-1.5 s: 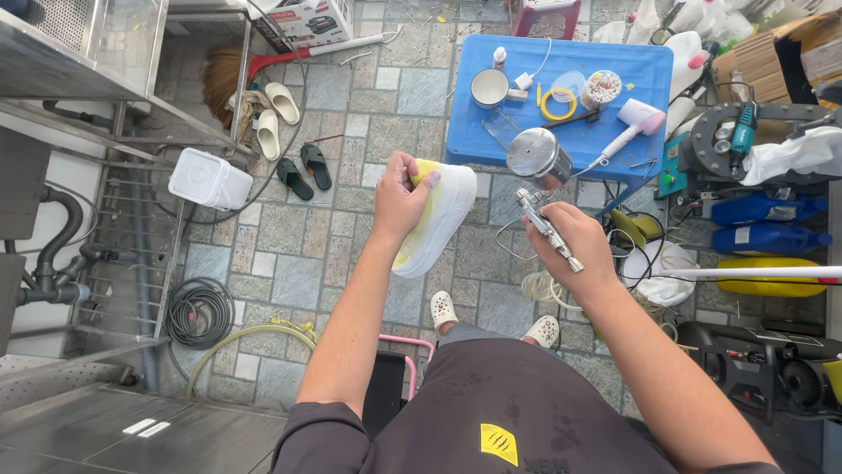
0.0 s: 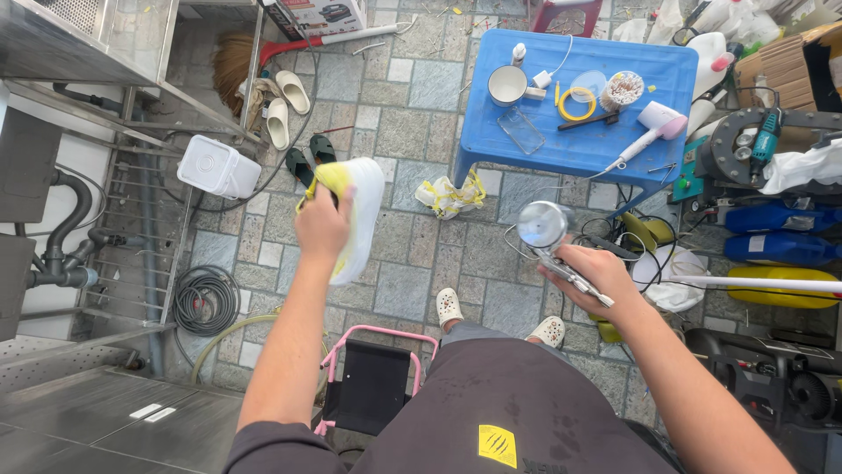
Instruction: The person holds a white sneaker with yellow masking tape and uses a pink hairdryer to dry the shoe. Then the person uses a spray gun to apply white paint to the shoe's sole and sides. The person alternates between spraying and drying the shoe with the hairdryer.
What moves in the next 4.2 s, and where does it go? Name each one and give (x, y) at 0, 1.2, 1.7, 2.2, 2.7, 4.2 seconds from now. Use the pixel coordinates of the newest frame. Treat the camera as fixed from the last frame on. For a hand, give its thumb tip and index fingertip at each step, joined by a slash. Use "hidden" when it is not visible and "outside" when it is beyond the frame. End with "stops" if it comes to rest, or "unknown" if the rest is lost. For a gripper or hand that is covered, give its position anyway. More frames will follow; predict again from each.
white sneaker with yellow masking tape: (353, 217) (383, 186) (386, 193) (391, 191) (387, 194) (383, 194)
metal spray gun with paint cup: (553, 255) (461, 237) (476, 191) (463, 206) (455, 244) (463, 249)
left hand: (351, 189)/(333, 190) (371, 132)/(365, 155) (378, 141)/(370, 165) (382, 140)/(376, 162) (376, 136)/(369, 157) (357, 137)/(354, 164)
right hand: (544, 274)/(557, 264) (463, 270)/(484, 275) (473, 223)/(491, 233) (462, 239)/(468, 236) (456, 274)/(474, 287) (468, 278)/(480, 285)

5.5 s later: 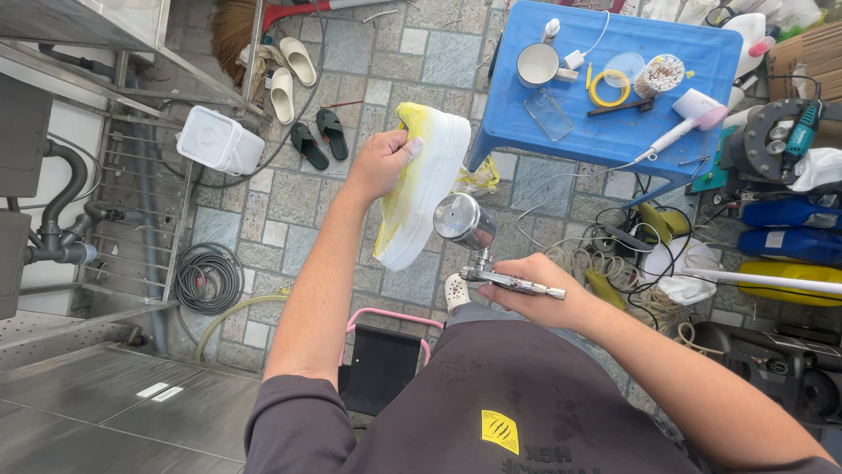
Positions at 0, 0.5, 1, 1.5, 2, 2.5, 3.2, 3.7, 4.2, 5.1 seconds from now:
white sneaker with yellow masking tape: (420, 186) (420, 192) (418, 188) (403, 193) (397, 197) (405, 198) (400, 198) stops
metal spray gun with paint cup: (482, 258) (538, 175) (486, 236) (501, 217) (494, 249) (501, 204) (490, 232) (482, 241) (486, 248) (491, 245)
left hand: (419, 143)/(412, 157) (424, 155)/(419, 166) (412, 140)/(403, 158) (368, 134)/(371, 153) (371, 137)/(372, 160) (371, 139)/(369, 163) (366, 137)/(367, 159) (365, 137)/(367, 158) (366, 137)/(366, 157) (367, 137)/(357, 162)
right hand: (477, 291)/(497, 296) (522, 199)/(536, 213) (494, 269)/(498, 269) (512, 250)/(530, 244) (506, 278)/(521, 271) (501, 233)/(513, 227) (504, 262)/(520, 262) (496, 268)/(511, 261) (498, 278)/(519, 278) (495, 278)/(508, 272)

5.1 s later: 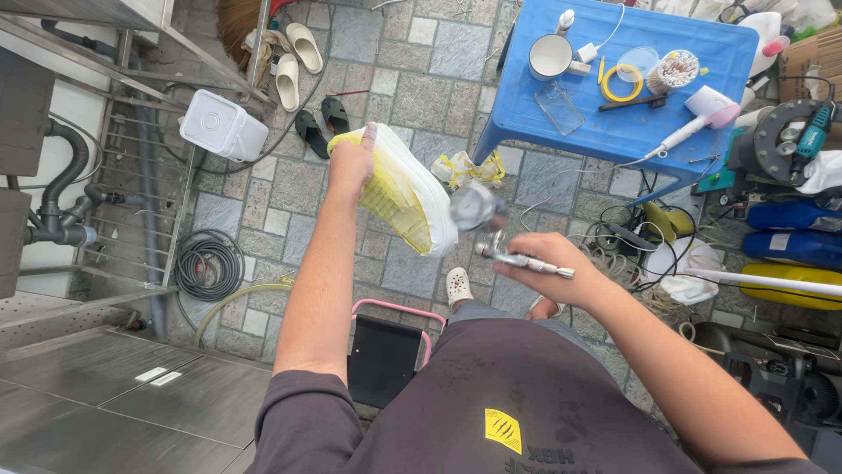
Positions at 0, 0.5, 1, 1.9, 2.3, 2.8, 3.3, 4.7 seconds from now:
white sneaker with yellow masking tape: (401, 188) (415, 229) (430, 241) (373, 208) (375, 210) (385, 217) (383, 214) (398, 219)
metal spray gun with paint cup: (496, 240) (516, 207) (525, 201) (504, 210) (501, 239) (509, 198) (498, 226) (522, 237)
left hand: (372, 126)/(361, 151) (387, 169)/(378, 201) (406, 231)/(411, 212) (356, 190)/(347, 193) (351, 185)/(352, 187) (356, 192)/(359, 194) (355, 189)/(358, 193) (383, 218)/(374, 199)
right hand: (500, 274)/(513, 268) (495, 228)/(479, 226) (518, 222)/(497, 236) (510, 240)/(528, 234) (513, 273)/(535, 267) (506, 228)/(524, 231) (504, 258)/(516, 252) (531, 268)/(547, 270)

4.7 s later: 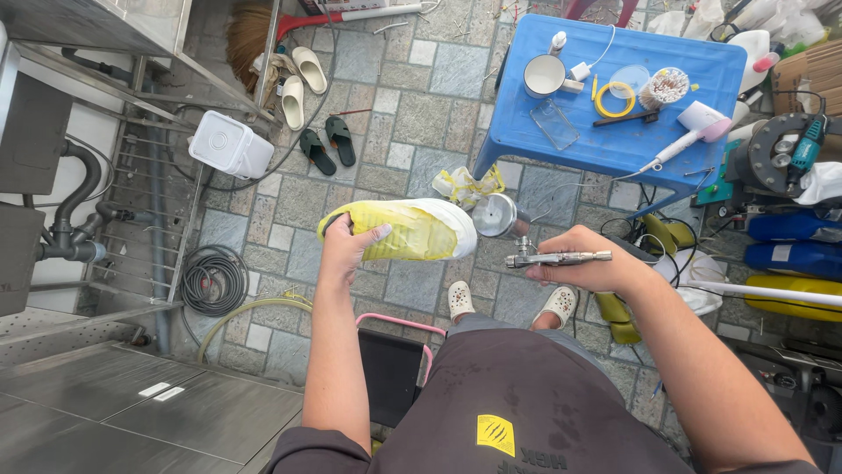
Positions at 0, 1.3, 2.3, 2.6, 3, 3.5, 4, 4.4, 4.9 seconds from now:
white sneaker with yellow masking tape: (401, 230) (431, 232) (429, 223) (432, 223) (427, 215) (406, 231) (420, 245) (421, 217) (426, 199)
metal spray gun with paint cup: (522, 246) (531, 179) (511, 206) (534, 174) (521, 213) (600, 208) (590, 223) (547, 211) (499, 208)
left hand: (387, 229)/(377, 212) (402, 234)/(408, 227) (401, 230)/(408, 220) (401, 231)/(408, 220) (401, 226)/(409, 217) (408, 249)/(388, 240) (402, 255)/(402, 243) (400, 220)/(407, 218) (406, 202)/(411, 202)
right hand: (531, 276)/(548, 278) (523, 203)/(530, 194) (504, 232)/(517, 240) (519, 201)/(531, 204) (514, 239)/(512, 235) (571, 219)/(568, 220) (568, 239)/(566, 243) (535, 239)/(548, 235) (498, 239)/(509, 237)

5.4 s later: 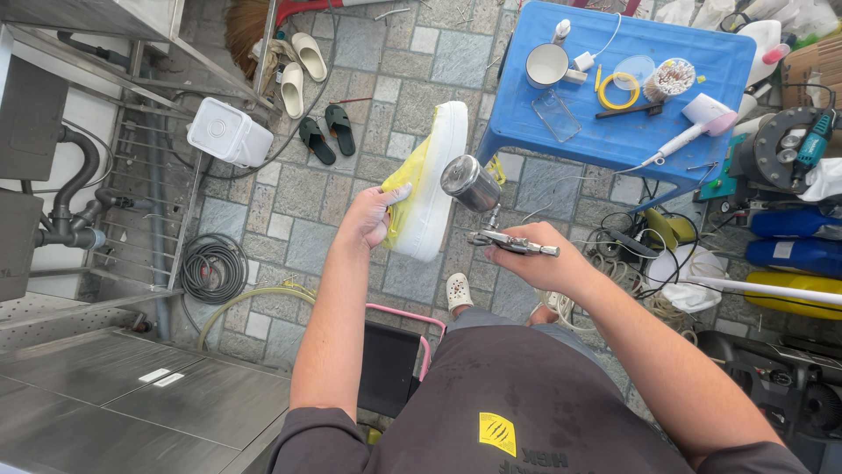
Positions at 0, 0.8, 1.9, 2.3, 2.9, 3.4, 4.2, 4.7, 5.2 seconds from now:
white sneaker with yellow masking tape: (426, 184) (431, 186) (427, 198) (431, 203) (426, 203) (425, 209) (432, 204) (442, 211) (438, 205)
metal spray gun with paint cup: (488, 221) (490, 219) (510, 227) (581, 187) (545, 217) (560, 195) (550, 201) (512, 211) (504, 236)
left hand: (405, 186)/(411, 188) (412, 192)/(416, 188) (404, 190)/(409, 197) (408, 195)/(407, 197) (406, 205)/(399, 198) (404, 211)/(396, 200) (410, 205)/(408, 199) (422, 209)/(426, 203) (404, 196)/(418, 198)
right hand: (488, 253)/(500, 261) (488, 251)/(500, 260) (506, 259)/(511, 265) (553, 210)/(564, 221) (536, 250)/(553, 267) (548, 228)/(558, 243) (533, 226)/(550, 230) (511, 243)/(526, 243) (498, 267)/(511, 271)

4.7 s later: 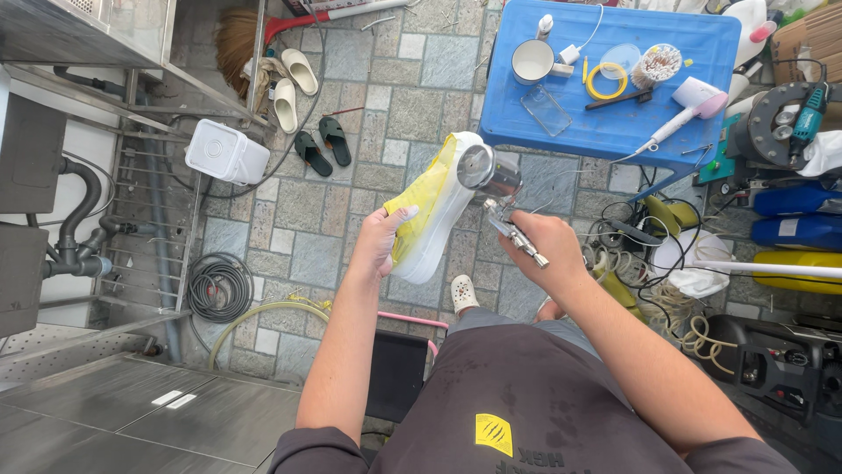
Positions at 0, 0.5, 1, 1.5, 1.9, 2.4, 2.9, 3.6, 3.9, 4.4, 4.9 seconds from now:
white sneaker with yellow masking tape: (432, 211) (428, 205) (432, 206) (429, 213) (421, 209) (374, 240) (402, 232) (421, 189) (426, 175) (425, 167) (425, 168)
metal spray gun with paint cup: (500, 205) (493, 230) (500, 207) (510, 216) (500, 244) (543, 230) (541, 225) (525, 194) (508, 193) (503, 217) (505, 188)
left hand: (411, 210)/(415, 204) (393, 199)/(407, 200) (401, 198)/(416, 202) (416, 218)/(420, 212) (413, 214)/(417, 207) (376, 249)/(359, 246) (396, 248)/(384, 226) (421, 208)/(409, 174) (428, 203)/(407, 162) (425, 207)/(402, 159) (429, 211)/(404, 161)
right hand: (501, 237)/(516, 235) (490, 261)/(504, 265) (503, 238)/(514, 229) (506, 243)/(518, 246) (505, 272)/(517, 278) (539, 259)/(552, 268) (531, 254)/(540, 260) (512, 227)/(532, 233) (501, 224)/(515, 230) (495, 251)/(506, 258) (497, 220)/(509, 222)

